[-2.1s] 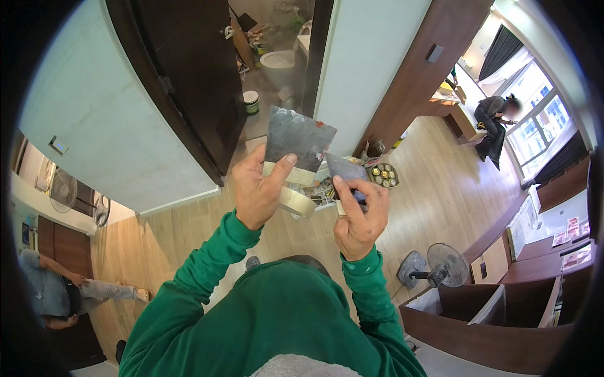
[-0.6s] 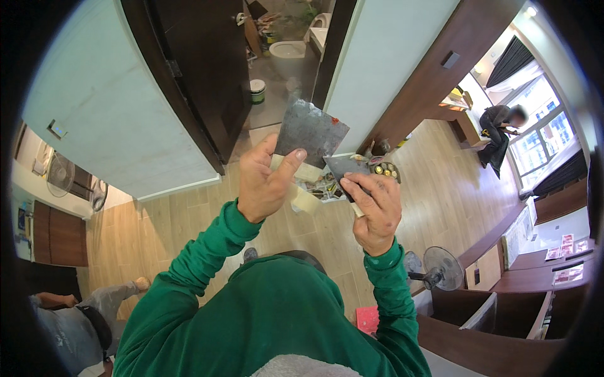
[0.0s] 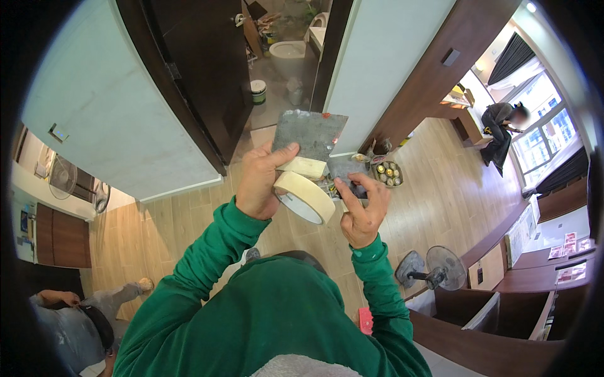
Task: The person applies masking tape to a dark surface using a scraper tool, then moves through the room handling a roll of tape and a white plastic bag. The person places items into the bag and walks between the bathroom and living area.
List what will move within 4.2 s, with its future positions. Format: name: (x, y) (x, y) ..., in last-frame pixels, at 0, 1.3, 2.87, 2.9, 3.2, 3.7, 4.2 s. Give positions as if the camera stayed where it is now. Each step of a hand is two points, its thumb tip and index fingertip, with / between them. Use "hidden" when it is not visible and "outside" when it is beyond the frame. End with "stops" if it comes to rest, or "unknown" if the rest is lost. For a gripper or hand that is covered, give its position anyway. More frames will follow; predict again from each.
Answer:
wide metal scraper with red putty: (308, 142) (306, 150) (302, 159) (302, 157) (300, 144) (300, 155) (297, 149)
narrow dark metal scraper: (347, 176) (360, 186) (345, 183) (343, 183) (336, 170) (340, 169) (373, 185)
roll of masking tape: (304, 198) (294, 212) (302, 215) (302, 214) (300, 198) (302, 210) (283, 208)
left hand: (294, 143)/(303, 138) (295, 166)/(298, 147) (296, 171)/(298, 162) (296, 171)/(298, 162) (294, 155)/(296, 147) (298, 162)/(305, 156) (293, 163)/(298, 150)
right hand: (351, 203)/(340, 178) (368, 174)/(369, 172) (345, 215)/(335, 191) (345, 214)/(334, 189) (338, 202)/(327, 175) (340, 205)/(332, 179) (384, 180)/(383, 172)

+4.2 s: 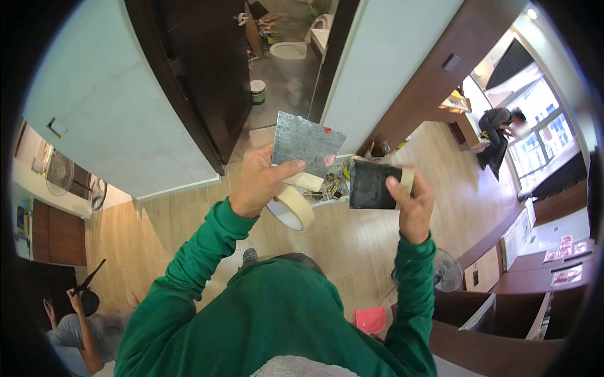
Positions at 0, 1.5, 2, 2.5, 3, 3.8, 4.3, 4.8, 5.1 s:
wide metal scraper with red putty: (306, 149) (307, 152) (300, 144) (311, 148) (322, 150) (305, 151) (308, 153) (303, 155) (312, 167)
narrow dark metal scraper: (378, 186) (349, 188) (370, 183) (378, 181) (373, 186) (361, 176) (356, 173) (358, 182) (351, 176)
roll of masking tape: (291, 207) (303, 215) (290, 204) (296, 209) (303, 211) (302, 211) (304, 214) (299, 213) (306, 221)
left hand: (302, 163)/(307, 149) (299, 159)/(308, 152) (296, 159)/(299, 147) (306, 166)/(309, 154) (315, 168)/(321, 156) (308, 165)/(310, 151) (308, 172)/(310, 157) (301, 170)/(303, 157) (306, 171)/(313, 175)
right hand: (389, 180)/(388, 174) (357, 212)/(345, 187) (388, 172)/(384, 165) (391, 167)/(387, 162) (385, 175)/(382, 167) (364, 211)/(352, 186) (367, 206)/(355, 179) (371, 209)/(362, 185) (355, 212)/(343, 187)

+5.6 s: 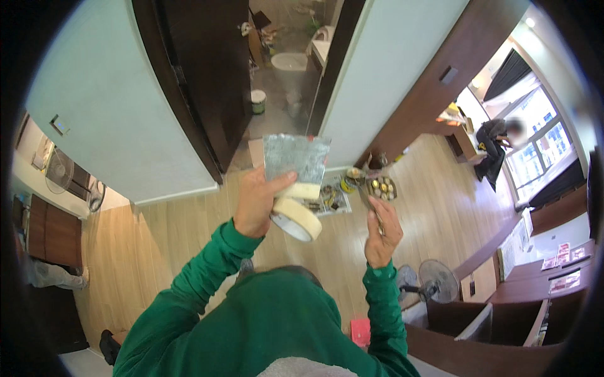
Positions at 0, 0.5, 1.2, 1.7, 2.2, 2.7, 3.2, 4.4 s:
wide metal scraper with red putty: (295, 163) (227, 189) (198, 134) (200, 109) (214, 68) (230, 41) (235, 25) (279, 2)
narrow dark metal scraper: (368, 201) (368, 220) (303, 150) (284, 115) (273, 57) (268, 40) (257, 37) (259, 20)
roll of masking tape: (295, 220) (240, 227) (208, 160) (207, 125) (228, 76) (238, 45) (247, 25) (280, 5)
dark brown door: (210, 74) (210, 74) (210, 74) (210, 74) (210, 74) (210, 74) (193, 47) (240, 23)
left hand: (293, 172)/(298, 160) (229, 196)/(229, 189) (198, 140)/(198, 137) (200, 113)/(199, 113) (218, 70)/(216, 71) (232, 42)/(230, 43) (239, 24)/(235, 26) outside/(278, 3)
right hand: (372, 213)/(373, 199) (381, 217)/(380, 212) (315, 142)/(314, 140) (289, 103)/(286, 104) (273, 47)/(267, 50) (260, 31)/(258, 36) (246, 35)/(248, 41) (256, 22)/(252, 28)

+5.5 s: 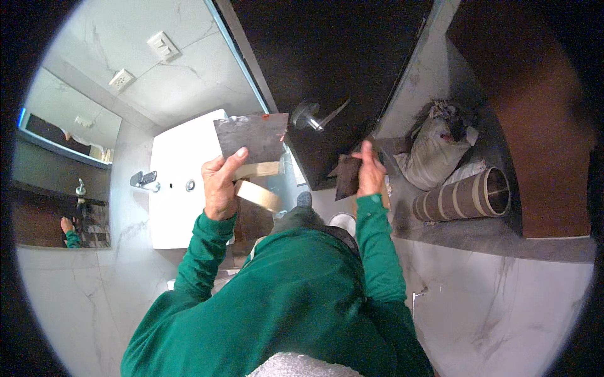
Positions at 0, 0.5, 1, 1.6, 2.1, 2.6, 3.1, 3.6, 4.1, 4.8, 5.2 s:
wide metal scraper with red putty: (252, 143) (277, 132) (276, 127) (282, 142) (138, 72) (127, 23) (305, 109) (298, 108) (302, 110) (292, 104) (295, 108)
narrow dark metal scraper: (349, 176) (335, 174) (323, 159) (327, 160) (347, 190) (313, 175) (296, 166) (342, 181) (358, 180) (348, 188) (373, 154)
roll of masking tape: (258, 196) (286, 183) (289, 180) (296, 189) (164, 116) (153, 88) (280, 138) (274, 132) (277, 134) (270, 127) (274, 128)
dark brown door: (330, 71) (326, 56) (326, 56) (326, 56) (326, 56) (326, 56) (326, 56) (314, 16) (317, 40) (322, 63) (327, 50)
left hand: (240, 153)/(245, 151) (273, 147)/(275, 163) (269, 145)/(273, 167) (278, 162)/(270, 187) (126, 88)/(134, 87) (118, 41)/(138, 21) (294, 102)/(290, 109) (288, 110)/(287, 111) (290, 101)/(293, 103) (283, 105)/(284, 102) (285, 107)/(287, 103)
right hand: (365, 144)/(364, 148) (357, 161)/(350, 153) (343, 149)/(339, 140) (349, 150)/(341, 142) (360, 183)/(357, 177) (320, 163)/(324, 141) (295, 151)/(299, 124) (352, 177)/(353, 172) (367, 178)/(369, 173) (357, 185)/(358, 180) (383, 155)/(384, 154)

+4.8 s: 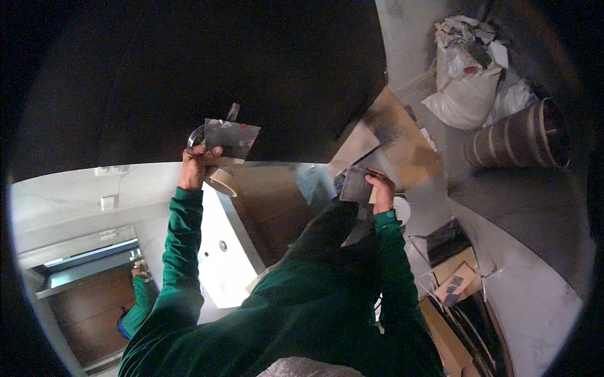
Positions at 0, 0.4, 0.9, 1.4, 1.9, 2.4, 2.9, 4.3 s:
wide metal scraper with red putty: (230, 140) (235, 143) (222, 162) (209, 177) (211, 176) (212, 179) (212, 176) (213, 172)
narrow dark metal scraper: (359, 186) (367, 137) (371, 44) (362, 37) (356, 32) (359, 34) (357, 30) (361, 47)
roll of masking tape: (221, 182) (224, 182) (218, 190) (210, 203) (211, 201) (212, 204) (212, 201) (213, 198)
dark brown door: (212, 85) (208, 69) (240, 61) (245, 70) (246, 67) (242, 66) (246, 64) (247, 64)
left hand: (219, 150)/(220, 143) (222, 151)/(224, 144) (212, 168)/(203, 141) (198, 175)/(191, 155) (199, 179)/(196, 164) (197, 178)/(196, 157) (202, 180)/(197, 168) (203, 177)/(201, 157)
right hand: (368, 178)/(369, 169) (381, 133)/(382, 128) (374, 42)/(377, 38) (363, 38)/(366, 33) (347, 36)/(354, 30) (359, 33)/(361, 29) (350, 32)/(354, 29) (367, 42)/(368, 43)

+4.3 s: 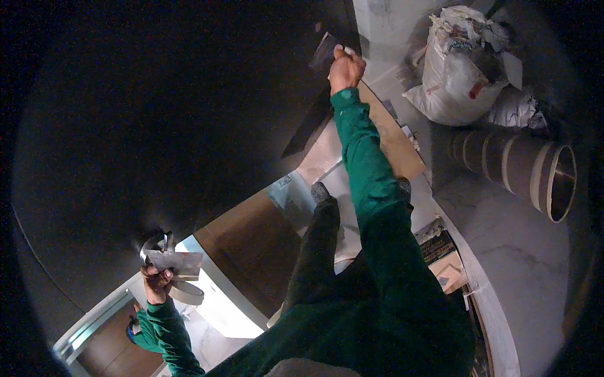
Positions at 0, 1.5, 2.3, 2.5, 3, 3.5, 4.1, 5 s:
wide metal scraper with red putty: (176, 264) (182, 225) (172, 268) (174, 271) (173, 268) (177, 253) (198, 244) (196, 278)
narrow dark metal scraper: (327, 53) (387, 157) (321, 31) (315, 31) (329, 29) (368, 100) (391, 109) (337, 30)
roll of masking tape: (186, 292) (192, 260) (183, 292) (183, 295) (185, 294) (189, 286) (204, 286) (204, 308)
dark brown door: (170, 127) (148, 119) (174, 120) (176, 124) (177, 122) (170, 115) (146, 137) (171, 133)
left hand: (169, 274)/(158, 249) (170, 238)/(164, 235) (164, 274)/(153, 249) (164, 276)/(154, 256) (168, 279)/(152, 263) (158, 262)/(159, 256) (180, 255)/(173, 252) (185, 290)/(174, 260)
right hand: (334, 45)/(336, 45) (398, 164)/(403, 149) (318, 42)/(322, 28) (305, 48)/(309, 33) (332, 39)/(334, 28) (372, 107)/(373, 101) (401, 113)/(404, 103) (327, 37)/(331, 26)

